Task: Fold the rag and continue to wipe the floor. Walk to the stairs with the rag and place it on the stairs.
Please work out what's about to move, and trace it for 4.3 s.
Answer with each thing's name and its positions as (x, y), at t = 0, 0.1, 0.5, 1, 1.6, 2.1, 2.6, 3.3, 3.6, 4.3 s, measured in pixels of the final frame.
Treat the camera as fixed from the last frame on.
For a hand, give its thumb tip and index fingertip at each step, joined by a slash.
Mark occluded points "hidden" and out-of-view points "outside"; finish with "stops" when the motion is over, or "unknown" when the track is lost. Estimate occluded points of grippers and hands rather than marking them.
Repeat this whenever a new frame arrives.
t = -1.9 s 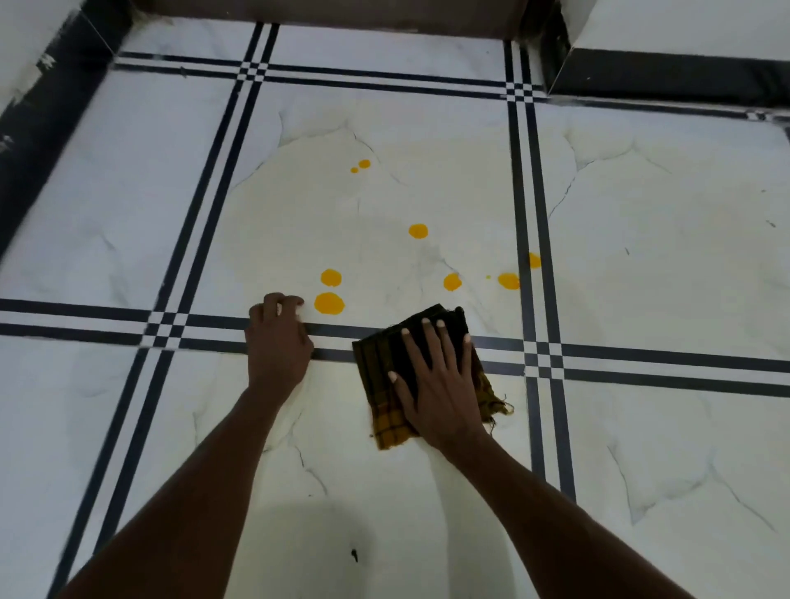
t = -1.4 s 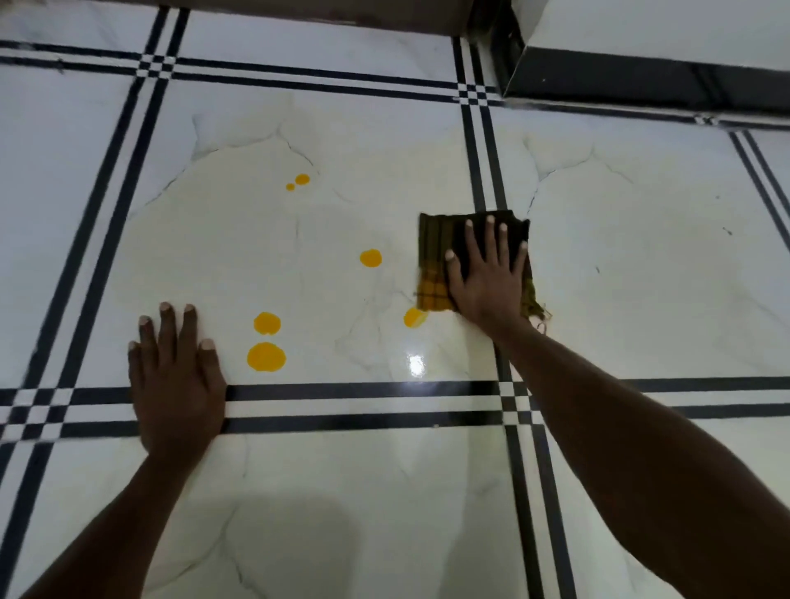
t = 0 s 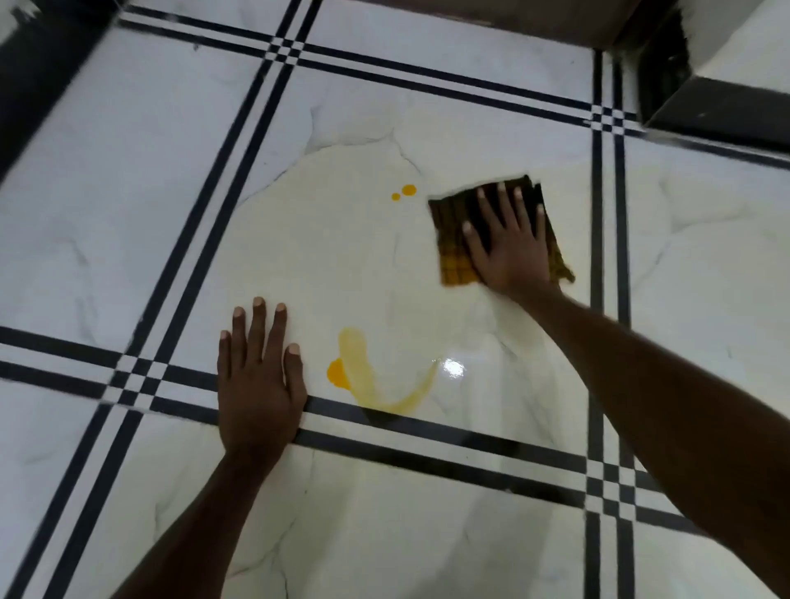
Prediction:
dark green and yellow plaid rag: (494, 233) (449, 190) (460, 220) (461, 259) (468, 287) (423, 498) (399, 473) (388, 387) (403, 376) hidden
left hand: (286, 349)/(271, 308) (286, 348)/(273, 307) (286, 346)/(272, 307) (287, 350)/(273, 308) (288, 349)/(271, 308) (285, 352)/(267, 312) (286, 351)/(269, 310) (291, 359)/(277, 324) (383, 367)/(364, 363) unknown
right hand: (469, 225)/(484, 190) (421, 182)/(438, 151) (435, 219)/(439, 180) (433, 262)/(434, 217) (437, 283)/(454, 241) (374, 529)/(376, 455) (357, 489)/(365, 422) (353, 386)/(359, 338) (431, 353)/(421, 327) unknown

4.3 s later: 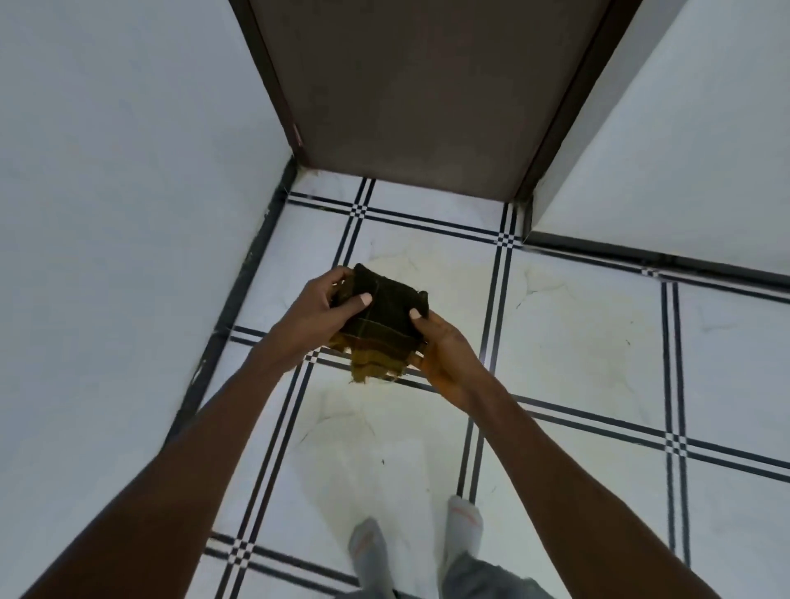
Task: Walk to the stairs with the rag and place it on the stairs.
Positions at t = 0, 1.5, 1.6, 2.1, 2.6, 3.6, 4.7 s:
dark green and yellow plaid rag: (380, 321) (467, 309) (459, 329) (476, 208) (489, 391) (426, 312) (450, 313)
left hand: (370, 294)/(366, 278) (412, 123)/(403, 130) (468, 64)/(446, 75) unknown
right hand: (415, 315)/(401, 309) (552, 340)/(522, 331) (536, 349)/(544, 338) (526, 292)/(459, 272) (521, 203)/(451, 220) (548, 282)/(515, 186) (627, 109)/(535, 162)

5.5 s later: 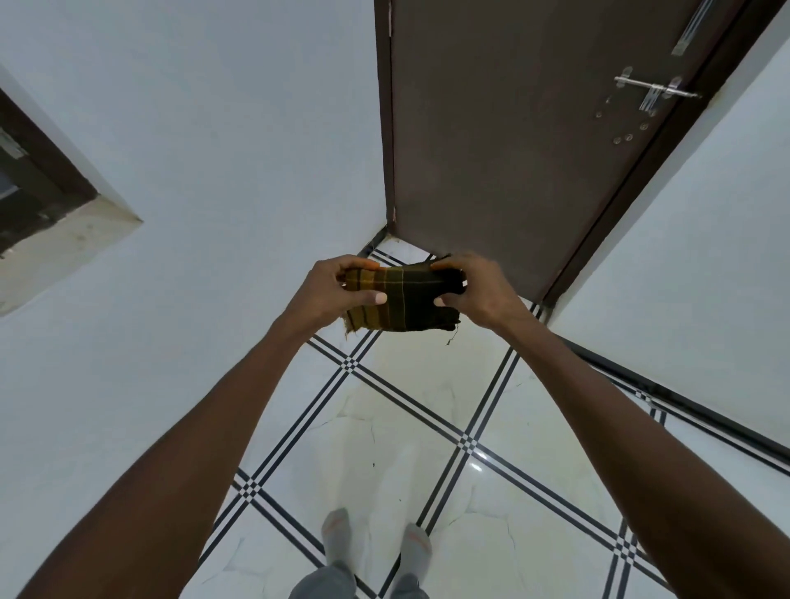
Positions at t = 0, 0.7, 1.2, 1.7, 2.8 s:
dark green and yellow plaid rag: (402, 298) (309, 344) outside hidden hidden
left hand: (384, 297)/(375, 269) (259, 334)/(274, 333) outside unknown
right hand: (442, 300)/(434, 267) (341, 319)/(333, 318) outside unknown

